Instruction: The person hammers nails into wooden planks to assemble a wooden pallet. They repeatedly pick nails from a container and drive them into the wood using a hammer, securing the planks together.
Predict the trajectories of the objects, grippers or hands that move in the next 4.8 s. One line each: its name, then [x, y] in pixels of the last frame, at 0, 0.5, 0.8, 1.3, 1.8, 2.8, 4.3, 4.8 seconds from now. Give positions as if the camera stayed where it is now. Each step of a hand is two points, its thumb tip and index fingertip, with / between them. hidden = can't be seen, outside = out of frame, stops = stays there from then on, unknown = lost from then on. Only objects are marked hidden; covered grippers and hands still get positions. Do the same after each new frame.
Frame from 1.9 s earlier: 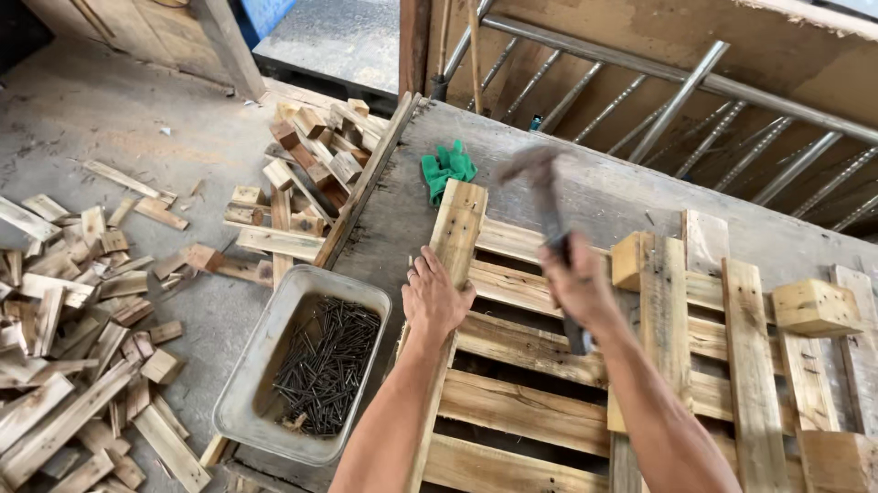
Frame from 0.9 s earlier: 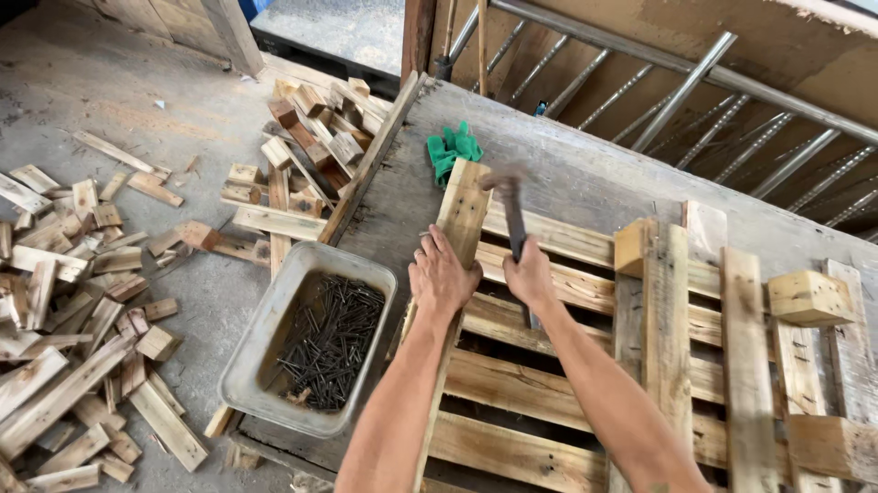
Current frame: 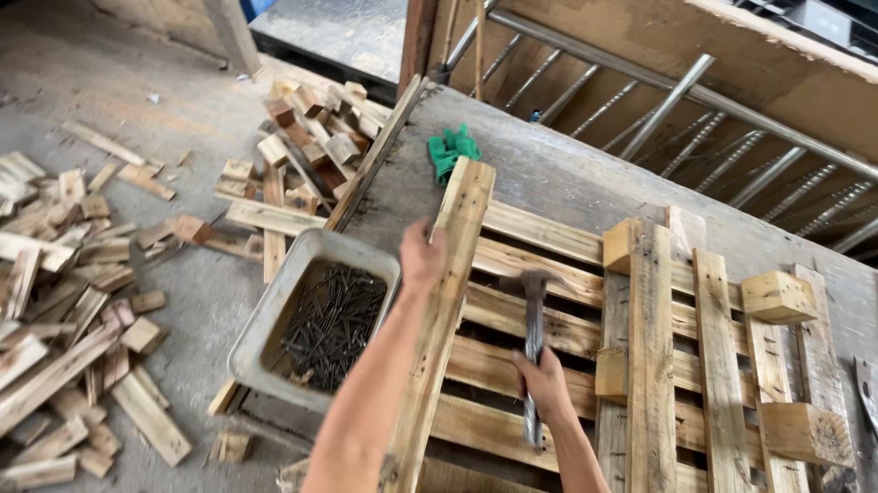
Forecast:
claw hammer: [534, 336] [532, 390] [529, 391] [525, 390] [550, 328] [490, 292] [633, 260] [668, 282]
metal nail: hidden hidden hidden [375, 289] [427, 286] hidden hidden hidden
left hand: [444, 223]/[427, 211] [332, 316]/[324, 307] [323, 297]/[323, 293] [384, 286]/[384, 279] [431, 287]/[425, 262] [336, 333]/[330, 323] [446, 380]/[442, 368] [446, 383]/[443, 366]
right hand: [511, 350]/[523, 359] [506, 411]/[515, 415] [505, 410]/[515, 416] [502, 412]/[512, 419] [538, 368]/[540, 373] [503, 335]/[509, 340] [618, 257]/[619, 229] [684, 254]/[682, 224]

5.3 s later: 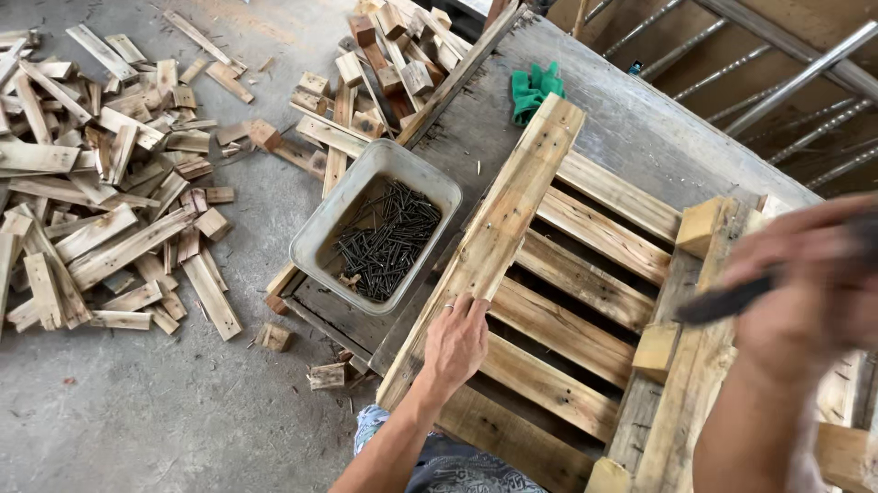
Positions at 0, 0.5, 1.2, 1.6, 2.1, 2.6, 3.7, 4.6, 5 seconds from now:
claw hammer: [768, 285] [675, 213] [574, 320] [608, 326] [642, 270] outside [846, 376] [582, 281] [662, 313]
metal nail: hidden hidden [458, 266] [504, 223] [505, 226] hidden hidden hidden hidden
left hand: [483, 316]/[482, 302] [481, 311]/[483, 296] [462, 271]/[463, 251] [510, 218]/[510, 209] [513, 225]/[509, 200] [491, 293]/[455, 226] [481, 304]/[448, 243] stops
right hand: [794, 256]/[775, 234] [638, 269]/[646, 266] [554, 350]/[557, 348] [580, 358]/[580, 362] [584, 304]/[591, 302] [788, 361]/[801, 360] [786, 369]/[765, 372] [544, 319]/[549, 325] [587, 285]/[591, 293]

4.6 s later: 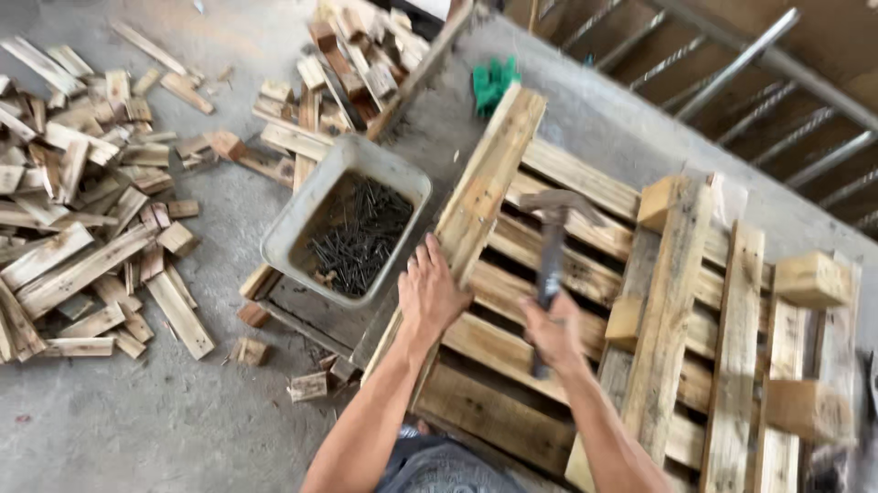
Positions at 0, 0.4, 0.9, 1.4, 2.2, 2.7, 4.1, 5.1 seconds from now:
claw hammer: [550, 260] [622, 276] [782, 304] [540, 282] [539, 346] [536, 368] [493, 407] [554, 450]
metal nail: hidden hidden hidden hidden [347, 267] [409, 360] [407, 340] hidden
left hand: [463, 289]/[426, 231] [461, 290]/[423, 233] [470, 291]/[424, 233] [446, 233]/[402, 204] [356, 277]/[356, 266] [420, 363]/[421, 354] [429, 379]/[377, 333] [424, 381]/[429, 346]
right hand: [517, 299]/[522, 305] [553, 257]/[557, 264] [676, 252]/[691, 261] [522, 325]/[532, 328] [514, 383]/[528, 383] [508, 413]/[520, 416] [477, 463]/[493, 464] outside

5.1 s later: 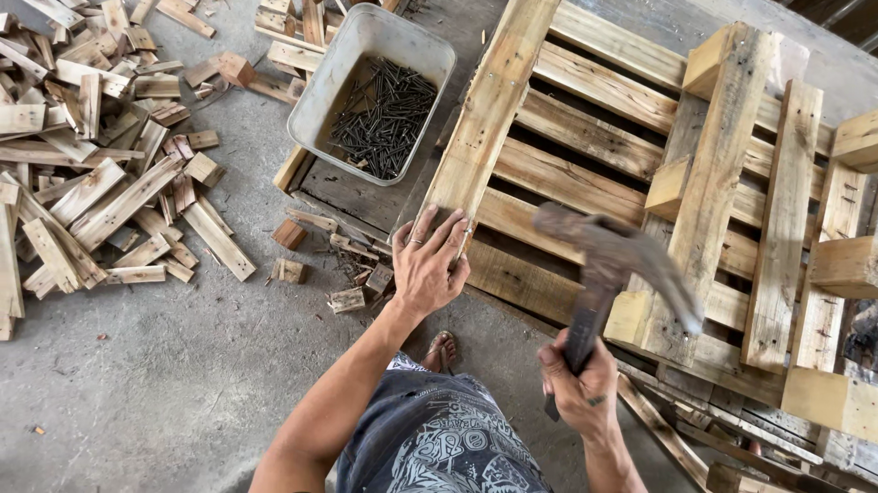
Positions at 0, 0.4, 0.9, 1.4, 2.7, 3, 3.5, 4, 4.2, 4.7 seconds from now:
claw hammer: [593, 301] [539, 286] [527, 289] [511, 288] [780, 406] [510, 274] [510, 276] [538, 287] [536, 284] [546, 362]
left hand: [460, 255]/[463, 219] [461, 255]/[460, 215] [462, 258]/[408, 222] [461, 256]/[412, 222] [460, 256]/[409, 221] [460, 257]/[409, 220] [460, 256]/[407, 219] [466, 254]/[412, 219] [461, 268]/[411, 217] [389, 156]/[382, 142]
right hand: [545, 353]/[554, 353] [519, 339]/[530, 336] [504, 334]/[517, 330] [493, 333]/[507, 326] [694, 383]/[682, 383] [485, 321]/[498, 323] [483, 314]/[500, 318] [501, 314]/[513, 318] [506, 331]/[521, 335] [519, 385]/[526, 394]

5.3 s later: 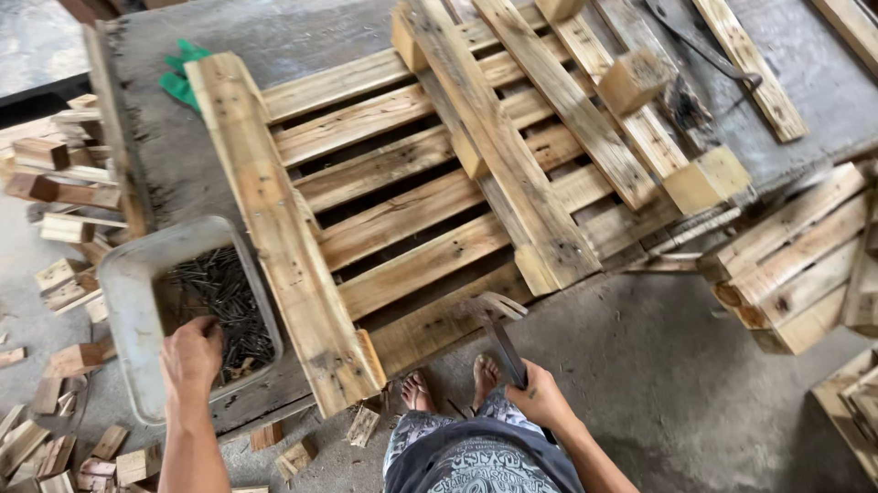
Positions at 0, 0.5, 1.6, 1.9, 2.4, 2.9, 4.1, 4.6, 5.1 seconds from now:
claw hammer: [506, 349] [527, 357] [596, 319] [604, 316] [611, 301] [625, 244] [588, 215] [586, 213] [610, 195]
small bunch of nails: hidden hidden [165, 351] [161, 337] [307, 265] [482, 291] [511, 274] [523, 258] [528, 255]
left hand: [217, 323]/[214, 314] [243, 323]/[226, 309] [136, 347]/[150, 336] [135, 334]/[154, 316] [299, 245]/[306, 241] [478, 286]/[472, 269] [517, 277]/[513, 272] [530, 253]/[524, 253] [532, 250]/[528, 247]
right hand: [508, 386]/[507, 376] [546, 395]/[547, 387] [581, 369]/[596, 366] [583, 366]/[597, 361] [596, 351]/[610, 348] [634, 288]/[644, 283] [618, 259]/[620, 251] [619, 255]/[627, 244] [655, 234]/[661, 218]

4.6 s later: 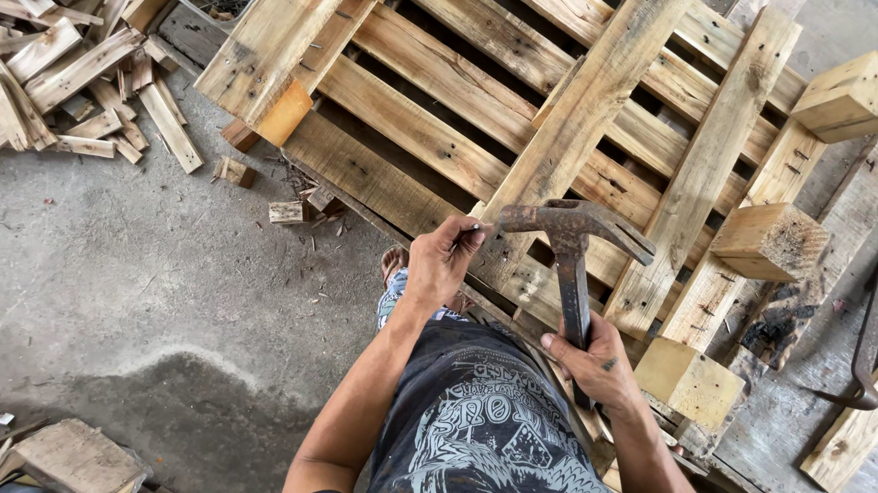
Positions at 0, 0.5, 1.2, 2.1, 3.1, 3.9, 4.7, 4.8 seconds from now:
claw hammer: [572, 281] [600, 285] [570, 303] outside [682, 407] outside [629, 398] [686, 408]
small bunch of nails: [475, 229] [485, 237] [494, 249] hidden hidden hidden hidden hidden
left hand: [484, 233]/[481, 228] [493, 239]/[494, 233] [508, 243]/[507, 239] [501, 293]/[486, 227] [555, 330]/[568, 252] [558, 330]/[576, 248] [565, 327]/[580, 250] [558, 330]/[582, 250]
right hand: [544, 338]/[562, 341] [580, 353]/[605, 355] [560, 363]/[587, 359] [736, 431]/[698, 437] [630, 439]/[640, 446] outside [597, 427]/[611, 422] [652, 470]/[666, 461]

